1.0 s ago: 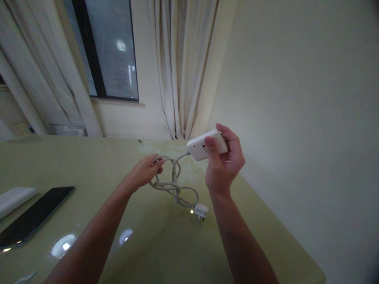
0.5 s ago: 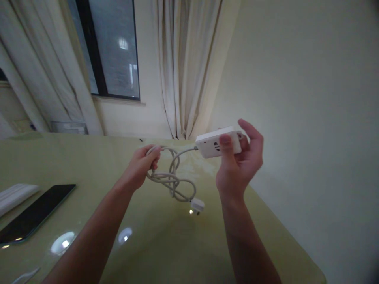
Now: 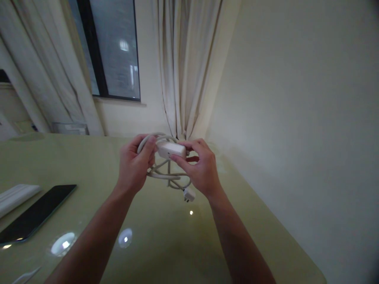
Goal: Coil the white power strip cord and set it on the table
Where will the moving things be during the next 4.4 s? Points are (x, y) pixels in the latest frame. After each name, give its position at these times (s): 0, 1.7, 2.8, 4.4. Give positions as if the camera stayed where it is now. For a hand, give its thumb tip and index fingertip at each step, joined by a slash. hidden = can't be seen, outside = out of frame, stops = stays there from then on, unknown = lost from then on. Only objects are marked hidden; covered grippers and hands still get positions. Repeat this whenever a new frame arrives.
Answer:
white power strip with cord: (171, 152) (185, 167) (181, 167) (98, 138)
left hand: (157, 138)/(159, 140) (155, 171)/(147, 166) (188, 174)/(182, 178) unknown
right hand: (173, 156)/(177, 145) (234, 136)/(220, 146) (199, 142)/(203, 138) (188, 155)/(188, 160)

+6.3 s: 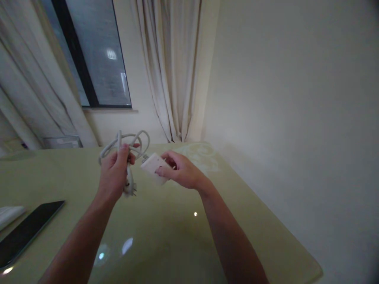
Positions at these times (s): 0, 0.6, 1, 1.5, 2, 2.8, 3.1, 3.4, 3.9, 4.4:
white power strip with cord: (145, 162) (159, 154) (161, 155) (152, 159) (157, 159) (164, 156) (160, 160) (157, 162) (162, 160) (168, 158)
right hand: (156, 171)/(159, 162) (167, 149)/(168, 146) (171, 146)/(170, 145) (152, 174)/(157, 149) (158, 168)/(167, 148) (161, 155)/(171, 143) (158, 159)/(166, 147) (166, 162)/(162, 147) (185, 145)/(189, 135) (193, 141)/(191, 127)

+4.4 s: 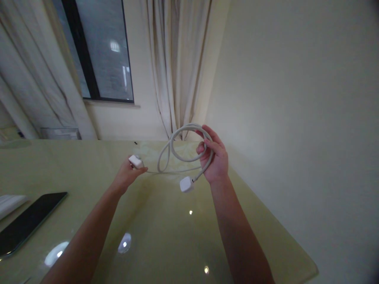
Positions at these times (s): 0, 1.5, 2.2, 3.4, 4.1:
white power strip with cord: (175, 155) (169, 172) (168, 168) (160, 170) (144, 176)
left hand: (150, 166)/(142, 162) (159, 149)/(156, 157) (157, 150)/(153, 151) (141, 147)/(143, 134) (98, 129)/(122, 120)
right hand: (203, 140)/(201, 126) (192, 141)/(189, 136) (210, 135)/(210, 132) (185, 144)/(188, 157) (169, 168)/(173, 170)

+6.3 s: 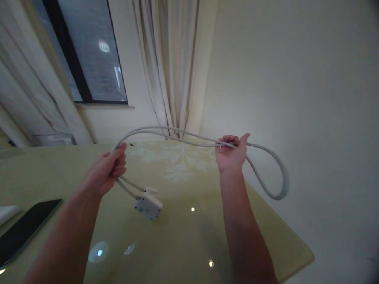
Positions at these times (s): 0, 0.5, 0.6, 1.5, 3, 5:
white power strip with cord: (178, 146) (154, 175) (150, 172) (155, 184) (200, 161) (196, 161)
left hand: (126, 146)/(118, 157) (135, 146)/(139, 144) (138, 146)/(142, 143) (165, 155)/(162, 168) (153, 154)/(155, 159) (181, 199)/(175, 215)
right hand: (250, 126)/(237, 142) (171, 152)/(180, 159) (163, 159)/(178, 164) (175, 142)/(179, 145) (207, 148)/(206, 148) (198, 160)/(198, 157)

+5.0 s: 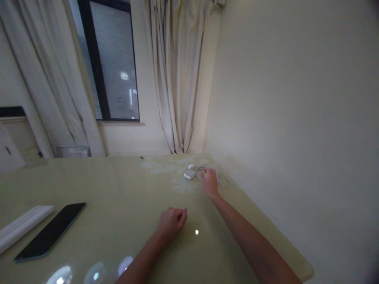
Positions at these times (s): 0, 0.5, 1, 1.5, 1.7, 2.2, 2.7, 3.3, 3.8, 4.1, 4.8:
white power strip with cord: (200, 174) (202, 174) (199, 177) (180, 166) (175, 168) (178, 174) (169, 186) (158, 177) (154, 182) (156, 183) (159, 180)
left hand: (186, 208)/(180, 224) (188, 210)/(181, 224) (188, 209)/(181, 223) (169, 197)/(166, 209) (153, 189)/(154, 193) (160, 162)/(160, 161) (167, 166)/(166, 175) (137, 151)/(142, 161) (144, 158)/(148, 154) (149, 160)/(152, 152) (152, 158)/(154, 154)
right hand: (202, 172)/(202, 170) (215, 175)/(219, 172) (209, 171)/(212, 169) (185, 155)/(185, 158) (185, 151)/(184, 156) (193, 147)/(190, 153) (178, 165)/(177, 158) (193, 163)/(189, 158) (185, 171)/(181, 172) (178, 170)/(172, 168) (157, 170)/(158, 176)

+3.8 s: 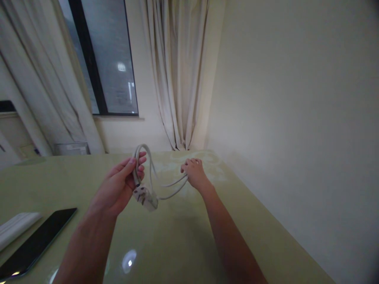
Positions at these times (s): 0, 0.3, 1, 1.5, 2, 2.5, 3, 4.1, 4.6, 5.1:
white power strip with cord: (152, 188) (153, 191) (157, 187) (160, 191) (160, 192) (159, 192) (169, 193) (150, 205) (158, 206) (168, 211)
left hand: (139, 161)/(143, 156) (144, 163)/(148, 154) (148, 161)/(151, 156) (151, 162)/(156, 155) (149, 160)/(154, 158) (152, 160)/(154, 160) (173, 169)/(174, 165) (116, 174)/(115, 165) (135, 176)/(133, 180) (143, 201)/(139, 191)
right hand: (188, 172)/(183, 173) (180, 171)/(173, 169) (154, 176)/(156, 183) (150, 191)/(157, 187) (147, 191)/(155, 191) (148, 191)/(156, 190) (164, 162)/(167, 179) (160, 247)/(173, 233) (206, 224)/(209, 223) (209, 210)/(202, 208)

